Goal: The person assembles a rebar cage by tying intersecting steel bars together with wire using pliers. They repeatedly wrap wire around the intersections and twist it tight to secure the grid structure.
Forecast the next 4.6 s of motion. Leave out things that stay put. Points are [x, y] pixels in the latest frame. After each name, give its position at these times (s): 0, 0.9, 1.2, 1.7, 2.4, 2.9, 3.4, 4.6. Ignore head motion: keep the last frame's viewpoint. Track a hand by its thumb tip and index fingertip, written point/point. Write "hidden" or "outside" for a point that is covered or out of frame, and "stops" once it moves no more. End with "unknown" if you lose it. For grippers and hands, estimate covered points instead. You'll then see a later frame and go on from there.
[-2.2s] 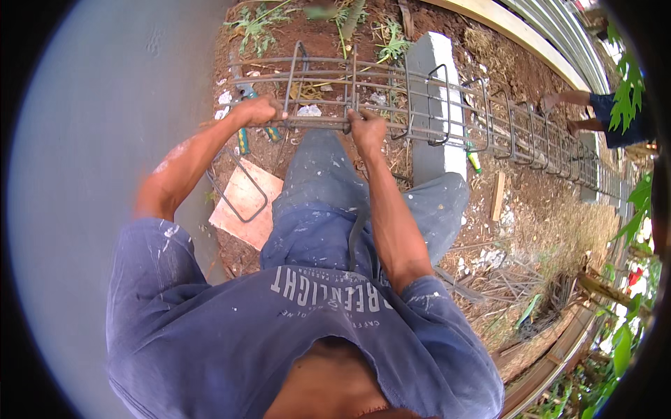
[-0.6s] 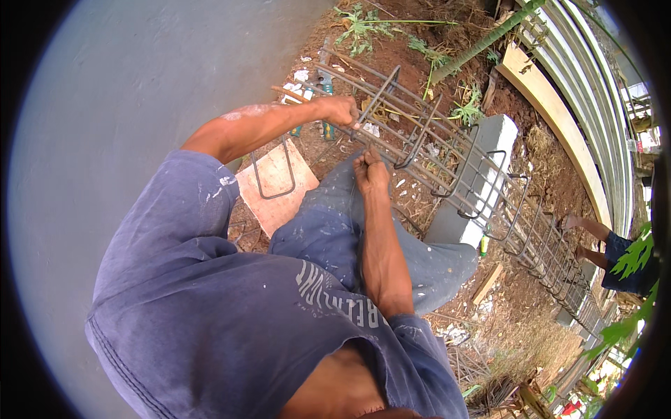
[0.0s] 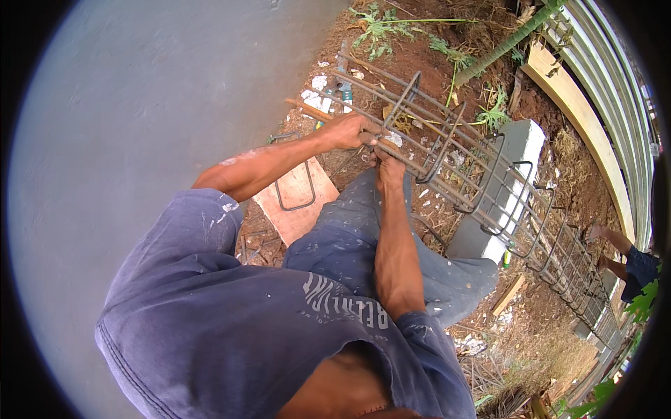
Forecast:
thin tie wire: [375, 148] [381, 143] [375, 139] [374, 146] [373, 145] [379, 148] [392, 163] [383, 142]
left hand: [375, 143]/[386, 130] [381, 146]/[394, 134] [380, 140]/[395, 120] [379, 139]/[376, 137] [374, 140]/[371, 141] [376, 139]/[375, 137] [380, 154]/[382, 150] [379, 137]/[383, 133]
right hand: [375, 145]/[378, 140] [384, 144]/[382, 140] [367, 144]/[378, 142] [368, 149]/[376, 155] [368, 145]/[372, 159] [372, 150]/[376, 157] [394, 176]/[394, 183] [418, 254]/[411, 249]

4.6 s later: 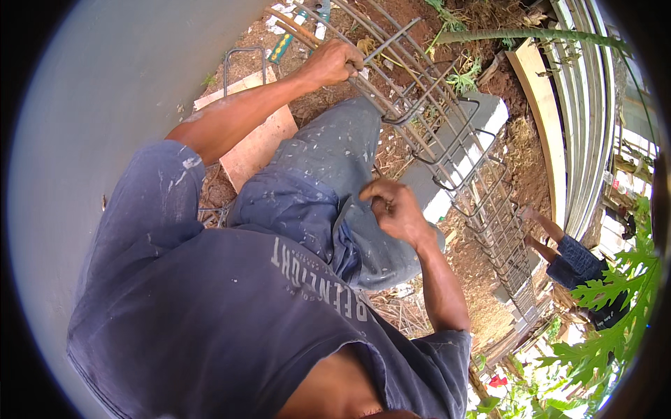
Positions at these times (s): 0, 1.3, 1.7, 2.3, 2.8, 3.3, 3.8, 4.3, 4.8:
dark steel tying pliers: hidden [390, 180] [397, 191] [418, 130] [401, 63] [382, 74] [398, 73] [404, 66] [388, 97]
left hand: [356, 71]/[361, 66] [345, 81]/[351, 67] [325, 143]/[323, 137] [414, 194]/[414, 180] [363, 87]/[361, 83] [362, 86]/[358, 80] [363, 84]/[366, 83] [365, 87]/[367, 89] [351, 81]/[347, 81]
right hand: [380, 202]/[372, 197] [384, 182]/[391, 179] [394, 190]/[397, 193] [400, 166]/[412, 150] [445, 74]/[416, 54] [423, 81]/[416, 64] [443, 67]/[450, 62] [445, 50]/[437, 46] [405, 122]/[418, 138]

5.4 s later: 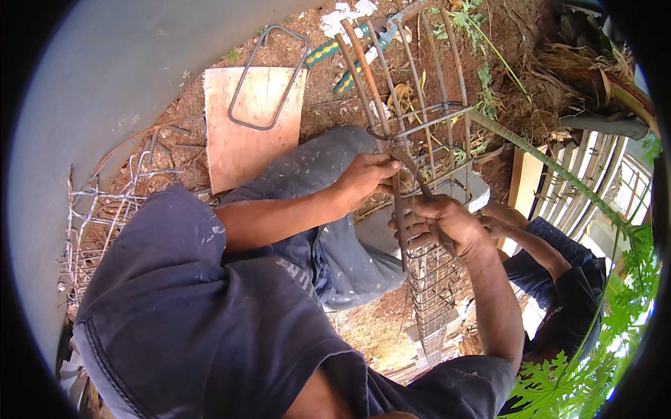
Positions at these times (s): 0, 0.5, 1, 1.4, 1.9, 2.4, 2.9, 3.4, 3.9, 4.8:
dark steel tying pliers: [411, 197] [393, 205] [352, 192] [335, 176] [363, 189] [424, 187] [441, 128] [398, 203] [409, 195] [443, 173]
left hand: [398, 163]/[406, 169] [413, 155]/[417, 167] [377, 167]/[372, 157] [375, 164]/[367, 157] [382, 168]/[371, 159] [425, 143]/[417, 154] [431, 111]/[438, 119] [401, 156]/[399, 185] [402, 149]/[406, 179] [437, 144]/[440, 153]
right hand: [412, 198]/[398, 208] [436, 196]/[385, 199] [328, 199]/[321, 203] [312, 183]/[301, 178] [346, 210]/[339, 211] [438, 230]/[461, 200] [488, 117]/[487, 114] [396, 224]/[377, 231] [425, 208]/[403, 218] [475, 195]/[478, 185]

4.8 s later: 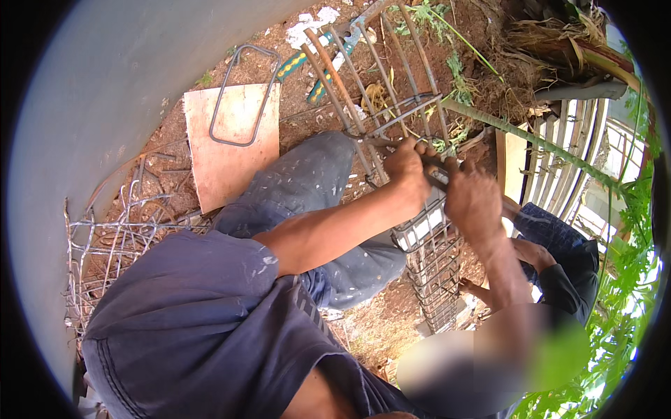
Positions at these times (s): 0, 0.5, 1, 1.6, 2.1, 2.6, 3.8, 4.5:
dark steel tying pliers: [421, 162] [388, 199] [415, 184] [349, 202] [325, 251] [339, 230] [333, 202] [333, 202]
thin tie wire: [366, 138] [367, 140] [370, 140] [363, 137] [333, 213] [340, 236] [381, 189] [374, 174]
left hand: [412, 136]/[416, 144] [399, 165]/[401, 174] [416, 146]/[416, 158] [369, 151]/[363, 160] [339, 206]/[335, 213] [351, 237]/[328, 239] [374, 194]/[390, 187] [391, 172]/[406, 165]
right hand: [456, 179]/[458, 169] [395, 208]/[381, 227] [429, 209]/[437, 193] [337, 235]/[326, 228] [324, 272]/[311, 249] [351, 226]/[343, 224] [369, 201]/[376, 191] [375, 171]/[381, 160]

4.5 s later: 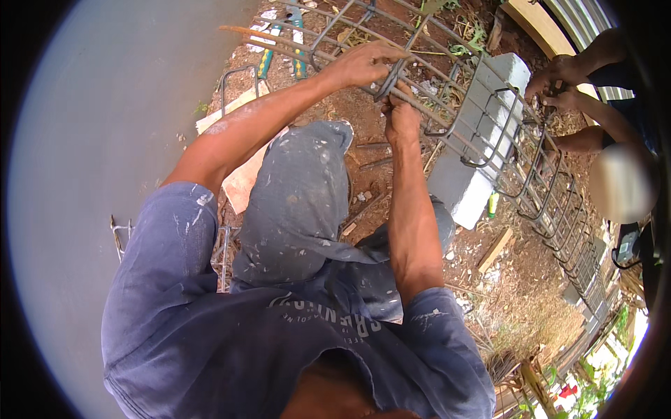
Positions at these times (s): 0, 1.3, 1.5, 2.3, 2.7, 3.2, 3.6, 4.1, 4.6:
dark steel tying pliers: [372, 155] [372, 155] [372, 155] [372, 155] [372, 155] [421, 152] [426, 195] [424, 108] [417, 138]
thin tie wire: [387, 92] [381, 86] [382, 85] [387, 85] [388, 100] [381, 114] [401, 100] [410, 96] [398, 91]
left hand: [389, 72]/[403, 59] [384, 68]/[391, 53] [386, 65]/[390, 61] [387, 93]/[395, 78] [389, 88]/[397, 78] [373, 119]/[381, 122] [398, 105]/[415, 115] [402, 102]/[421, 108] [413, 88]/[433, 106]
right hand: [390, 92]/[390, 79] [377, 93]/[377, 90] [381, 91]/[378, 92] [390, 88]/[389, 88] [404, 116]/[387, 127] [393, 140]/[402, 141] [413, 181]/[415, 168] [460, 137]/[434, 95] [417, 119]/[417, 145]

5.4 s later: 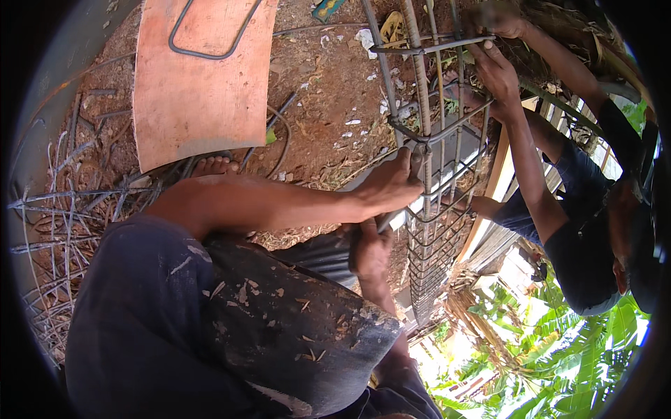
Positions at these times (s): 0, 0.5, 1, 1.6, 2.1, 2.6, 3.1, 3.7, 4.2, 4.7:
dark steel tying pliers: [398, 196] [393, 209] [386, 193] [405, 190] [393, 185] [406, 199] [391, 212] [398, 198] [399, 189] [382, 186]
thin tie wire: [424, 145] [423, 141] [420, 142] [426, 145] [421, 143] [423, 142] [425, 145] [425, 146] [422, 144] [398, 180]
left hand: [416, 186]/[406, 168] [418, 175]/[412, 188] [418, 180]/[402, 188] [421, 184]/[406, 191] [416, 193]/[405, 177] [426, 197]/[414, 193] [428, 181]/[415, 204] [419, 196]/[401, 192] [423, 187]/[408, 167] [392, 185]/[383, 185]
right hand: [364, 206]/[355, 207] [395, 227]/[367, 218] [353, 214]/[346, 205] [360, 220]/[370, 216] [347, 206]/[345, 202] [384, 223]/[368, 219] [400, 236]/[363, 229] [346, 226]/[350, 225] [351, 217]/[348, 217] [321, 219]/[340, 197]

